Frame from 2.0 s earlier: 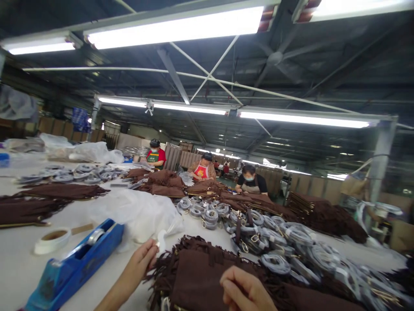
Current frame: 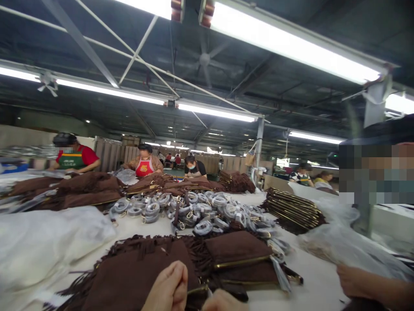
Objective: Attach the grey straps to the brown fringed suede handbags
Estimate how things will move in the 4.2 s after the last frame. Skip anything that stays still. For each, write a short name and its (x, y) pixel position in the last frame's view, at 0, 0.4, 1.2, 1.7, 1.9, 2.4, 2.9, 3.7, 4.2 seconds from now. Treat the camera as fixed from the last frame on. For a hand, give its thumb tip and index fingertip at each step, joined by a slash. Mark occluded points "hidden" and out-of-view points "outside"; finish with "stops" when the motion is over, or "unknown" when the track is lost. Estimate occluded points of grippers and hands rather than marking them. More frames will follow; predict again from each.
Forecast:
coiled grey strap with gold clasp: hidden hidden (203, 215) (192, 280) (185, 305) outside outside outside outside
thin plastic loop fastener: hidden hidden (234, 235) hidden hidden hidden hidden (182, 280) (178, 286)

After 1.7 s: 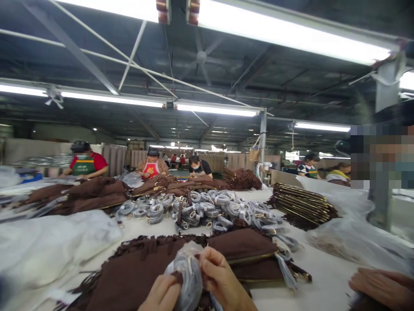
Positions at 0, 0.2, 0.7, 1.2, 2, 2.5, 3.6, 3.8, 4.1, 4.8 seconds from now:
coiled grey strap with gold clasp: (186, 278) (179, 302) outside outside outside outside outside outside outside outside
right hand: (203, 261)/(205, 271) (188, 273)/(190, 283) (162, 284)/(170, 300) (183, 272)/(184, 279) (187, 303)/outside (180, 303)/outside (185, 289)/(188, 308) (185, 295)/outside (182, 295)/outside (176, 303)/outside

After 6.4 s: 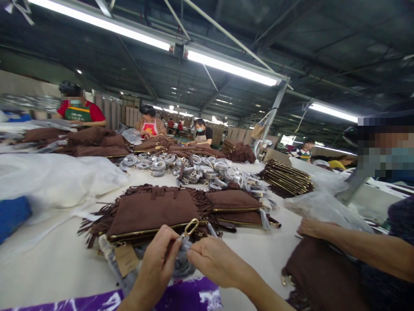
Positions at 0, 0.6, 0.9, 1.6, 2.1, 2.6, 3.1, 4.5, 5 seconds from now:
brown fringed suede handbag: (155, 213) (155, 213) (155, 213) (155, 213) (155, 213) (164, 209) (165, 211) (155, 206) (158, 205)
coiled grey strap with gold clasp: (181, 260) (181, 259) (180, 258) (177, 256) (184, 254) (208, 275) (191, 276) (147, 258) (149, 255)
left hand: (179, 240)/(180, 249) (181, 242)/(189, 239) (181, 241)/(185, 245) (175, 229)/(174, 238) (184, 215)/(184, 228) (145, 227)/(147, 226) (149, 198)/(143, 208) (131, 204)/(134, 197) (134, 210)/(141, 214)
right hand: (193, 253)/(206, 268) (191, 252)/(205, 265) (190, 251)/(203, 264) (185, 241)/(190, 260) (191, 223)/(186, 225) (205, 212)/(206, 212) (171, 237)/(168, 241) (135, 219)/(131, 225) (141, 214)/(139, 220)

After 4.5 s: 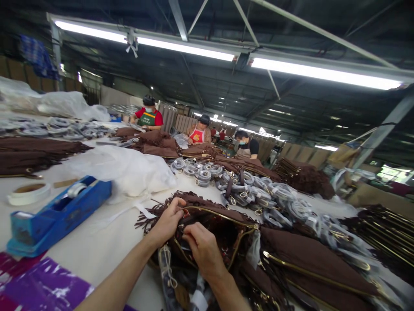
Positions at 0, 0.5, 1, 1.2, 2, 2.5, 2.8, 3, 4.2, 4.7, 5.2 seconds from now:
brown fringed suede handbag: (208, 226) (215, 229) (222, 222) (227, 223) (215, 219) (215, 219) (215, 219) (215, 219) (220, 231) (223, 229) (219, 230)
coiled grey strap with gold clasp: (197, 295) (200, 293) (197, 284) (190, 276) (195, 264) (190, 268) (190, 270) (190, 270) (183, 281) (203, 282) hidden
left hand: (184, 213)/(187, 207) (188, 224)/(195, 232) (192, 210)/(193, 221) (198, 215)/(199, 225) (209, 225)/(200, 235) (202, 217)/(195, 227) (201, 219)/(196, 228) (200, 220)/(196, 231) (203, 229)/(201, 239) (185, 228)/(194, 220) (193, 239)/(192, 252)
right hand: (187, 234)/(182, 240) (193, 231)/(191, 237) (207, 218)/(205, 226) (213, 211)/(212, 220) (212, 212)/(205, 213) (210, 214)/(206, 224) (205, 219)/(202, 226) (204, 221)/(201, 229) (193, 298)/(186, 296) (211, 307)/(211, 309) unknown

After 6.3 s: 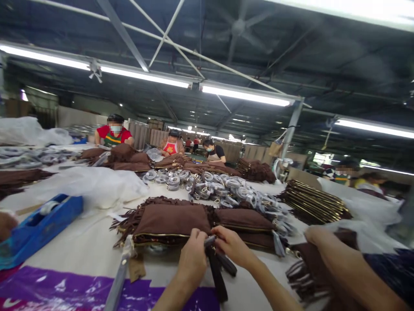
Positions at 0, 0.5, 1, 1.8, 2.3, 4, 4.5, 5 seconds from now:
brown fringed suede handbag: (173, 221) (175, 225) (174, 221) (179, 189) (187, 184) (125, 164) stops
brown fringed suede handbag: hidden hidden hidden (153, 229) (153, 229) (177, 206) (180, 205) (174, 210)
left hand: (203, 246)/(209, 244) (213, 252)/(214, 249) (195, 214)/(193, 213) (138, 177)/(135, 176) (137, 178)/(136, 179) (149, 207)/(160, 203) (153, 211)/(164, 211) (163, 229)/(179, 223)
right hand: (217, 241)/(212, 238) (220, 249)/(217, 250) (207, 207)/(206, 207) (210, 141)/(214, 142) (217, 151)/(219, 146) (213, 217)/(212, 220) (202, 239)/(207, 234) (208, 237)/(203, 228)

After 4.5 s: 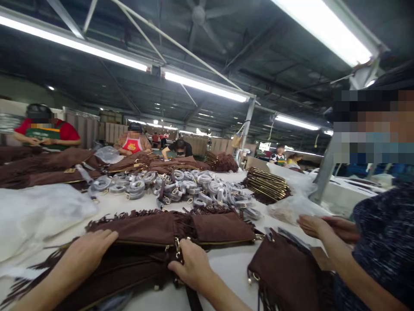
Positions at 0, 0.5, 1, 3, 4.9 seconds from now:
brown fringed suede handbag: (139, 230) (128, 241) (122, 244) (148, 242) (148, 242)
left hand: (95, 248)/(116, 241) (111, 277)/(139, 255) (172, 268)/(172, 267) (23, 241)/(24, 253) unknown
right hand: (173, 266)/(179, 256) (181, 262)/(174, 250) (175, 255)/(168, 259) (118, 245)/(122, 254) (172, 188)/(174, 187)

